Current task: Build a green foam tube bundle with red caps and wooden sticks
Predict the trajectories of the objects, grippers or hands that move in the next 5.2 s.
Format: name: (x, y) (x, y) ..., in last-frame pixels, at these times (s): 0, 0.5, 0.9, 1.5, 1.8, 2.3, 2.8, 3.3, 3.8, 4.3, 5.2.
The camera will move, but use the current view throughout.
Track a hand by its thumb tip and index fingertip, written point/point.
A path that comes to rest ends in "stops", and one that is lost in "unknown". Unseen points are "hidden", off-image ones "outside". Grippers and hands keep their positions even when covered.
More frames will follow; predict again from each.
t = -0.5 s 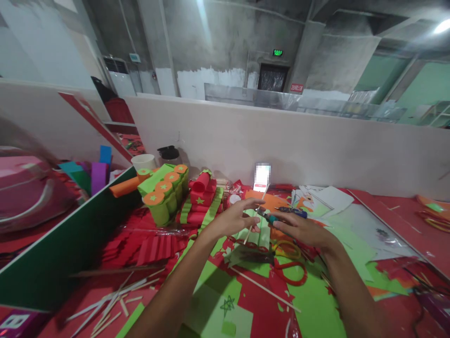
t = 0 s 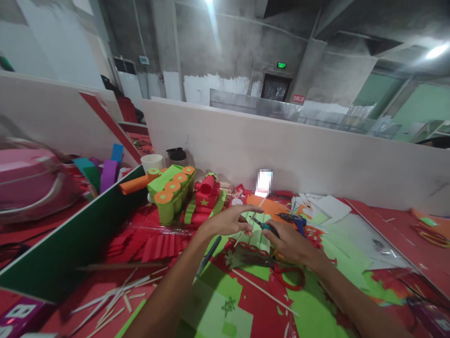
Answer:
teal-handled cutting pliers: (266, 228) (268, 231) (285, 217) (292, 222) (286, 226) (288, 226) (288, 226) (288, 226) (293, 222) (289, 223) (278, 216)
medium wooden stick: (252, 220) (254, 218) (258, 211) (278, 234) (272, 237) (276, 226) (276, 228) (275, 230) (277, 227) (274, 226) (256, 207)
short wooden stick: (239, 238) hidden hidden hidden (267, 241) hidden hidden hidden (268, 230) (266, 230) (251, 220)
left hand: (255, 230)/(265, 213) (254, 230)/(265, 213) (257, 231)/(267, 218) (275, 225)/(268, 216) (280, 229)/(273, 224) (279, 227)/(280, 224) (275, 231)/(277, 218) (277, 234)/(275, 221) (276, 234)/(276, 234) (273, 233)/(273, 235) (261, 215)/(254, 219)
right hand: (262, 232)/(264, 234) (262, 234)/(266, 237) (277, 218)/(275, 220) (281, 224)/(284, 221) (275, 228)/(276, 223) (277, 226)/(278, 221) (276, 225)/(277, 221) (277, 226)/(278, 221) (281, 223)/(283, 220) (277, 222)/(279, 221) (274, 218)/(272, 220)

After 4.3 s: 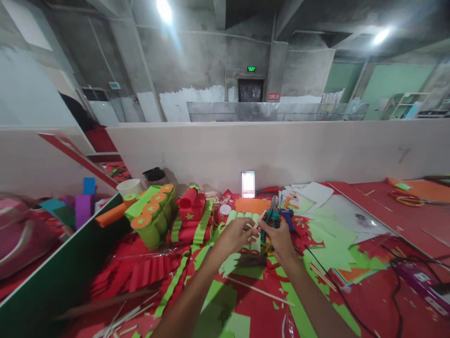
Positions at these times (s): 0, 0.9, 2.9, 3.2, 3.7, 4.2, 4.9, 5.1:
teal-handled cutting pliers: (271, 218) (257, 213) (243, 225) (239, 230) (241, 233) (274, 223) (316, 251) (316, 251)
medium wooden stick: (257, 224) (237, 211) (210, 270) stops
short wooden stick: (250, 230) (233, 224) hidden (215, 247) (216, 249) (211, 240) (241, 250) (249, 250)
left hand: (257, 231)/(258, 233) (241, 217)/(237, 221) unknown
right hand: (259, 220)/(263, 218) (255, 216)/(255, 219) (241, 230)/(246, 234) (237, 236)/(240, 233) (237, 238)/(242, 240) (270, 229)/(276, 226) (267, 242)/(271, 237) (246, 247)/(246, 236)

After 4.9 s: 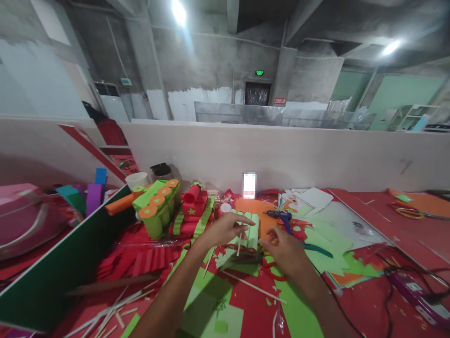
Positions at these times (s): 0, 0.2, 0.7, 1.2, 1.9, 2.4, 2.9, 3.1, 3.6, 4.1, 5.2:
medium wooden stick: (209, 263) (209, 263) (209, 263) (220, 260) (239, 254) (240, 254) (241, 256) (242, 261) (241, 259) (247, 252) (284, 254)
short wooden stick: (239, 246) (247, 246) (242, 259) (241, 262) (246, 251) (241, 255) (242, 260) (243, 264) (242, 263) (246, 255) (285, 257)
left hand: (249, 228)/(255, 225) (254, 227)/(260, 222) (207, 246)/(211, 242) (210, 259)/(210, 259) (241, 249)/(238, 246) (242, 251)/(241, 248) (245, 281)/(242, 237) (247, 287)/(244, 239) (234, 268)/(233, 232) (210, 262)/(217, 259) (222, 268)/(223, 275)
right hand: (265, 240)/(269, 236) (244, 243)/(245, 233) (241, 258)/(239, 239) (239, 255)/(239, 238) (245, 246)/(245, 244) (241, 250)/(241, 249) (241, 256)/(242, 253) (240, 260)/(240, 258) (241, 257)/(240, 257) (248, 250)/(247, 232) (281, 252)/(277, 244)

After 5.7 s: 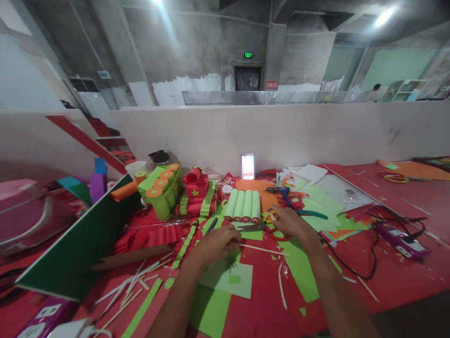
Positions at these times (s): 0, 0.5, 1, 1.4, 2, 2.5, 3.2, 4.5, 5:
medium wooden stick: (273, 218) (277, 210) (255, 213) (264, 205) (262, 205) (252, 211) (258, 203) stops
short wooden stick: (273, 218) (276, 213) (253, 216) (262, 208) (258, 209) (249, 215) (244, 205) (251, 208) (249, 204)
long wooden stick: (262, 249) (257, 221) (250, 218) (255, 218) (257, 214) (245, 220) (246, 207) (246, 222) (247, 223)
left hand: (235, 244)/(238, 245) (236, 231)/(240, 232) (249, 234)/(250, 222) (245, 229)/(250, 222) (245, 231)/(250, 226) (250, 212)/(247, 221) (256, 209)/(252, 214) stops
right hand: (276, 221)/(268, 214) (275, 208)/(274, 200) (257, 208)/(256, 200) (264, 200)/(266, 192) (265, 200)/(266, 192) (254, 208)/(255, 200) (260, 202)/(263, 194) (259, 203)/(260, 195) (258, 205)/(258, 197)

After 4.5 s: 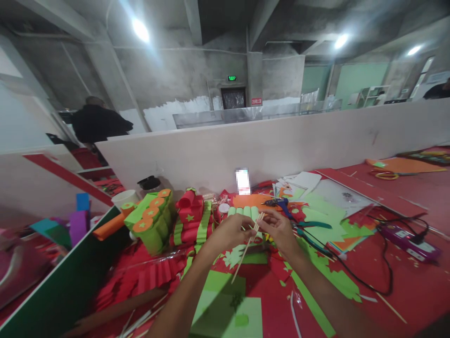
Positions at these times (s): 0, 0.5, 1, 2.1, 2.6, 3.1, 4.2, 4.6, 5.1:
medium wooden stick: (258, 223) (256, 226) (257, 226) (265, 272) (265, 277) stops
short wooden stick: (252, 228) (249, 225) (255, 228) (239, 209) (252, 210) (246, 210) (251, 205) (262, 228) (261, 236)
long wooden stick: (246, 250) (247, 252) (248, 252) (239, 240) (255, 239) (259, 240) (262, 199) (273, 206) (269, 213)
left hand: (256, 233)/(255, 236) (258, 231)/(255, 233) (258, 231)/(255, 232) (245, 215)/(240, 219) (257, 216)/(253, 218) (254, 219)/(252, 212) (248, 207)/(250, 209) (266, 223)/(265, 229) (268, 231)/(266, 234)
right hand: (259, 222)/(259, 212) (258, 224)/(258, 215) (258, 224)/(258, 214) (262, 261)/(252, 254) (252, 227)/(249, 233) (254, 229)/(254, 241) (265, 215)/(261, 213) (266, 216)/(262, 216) (264, 222)/(262, 225)

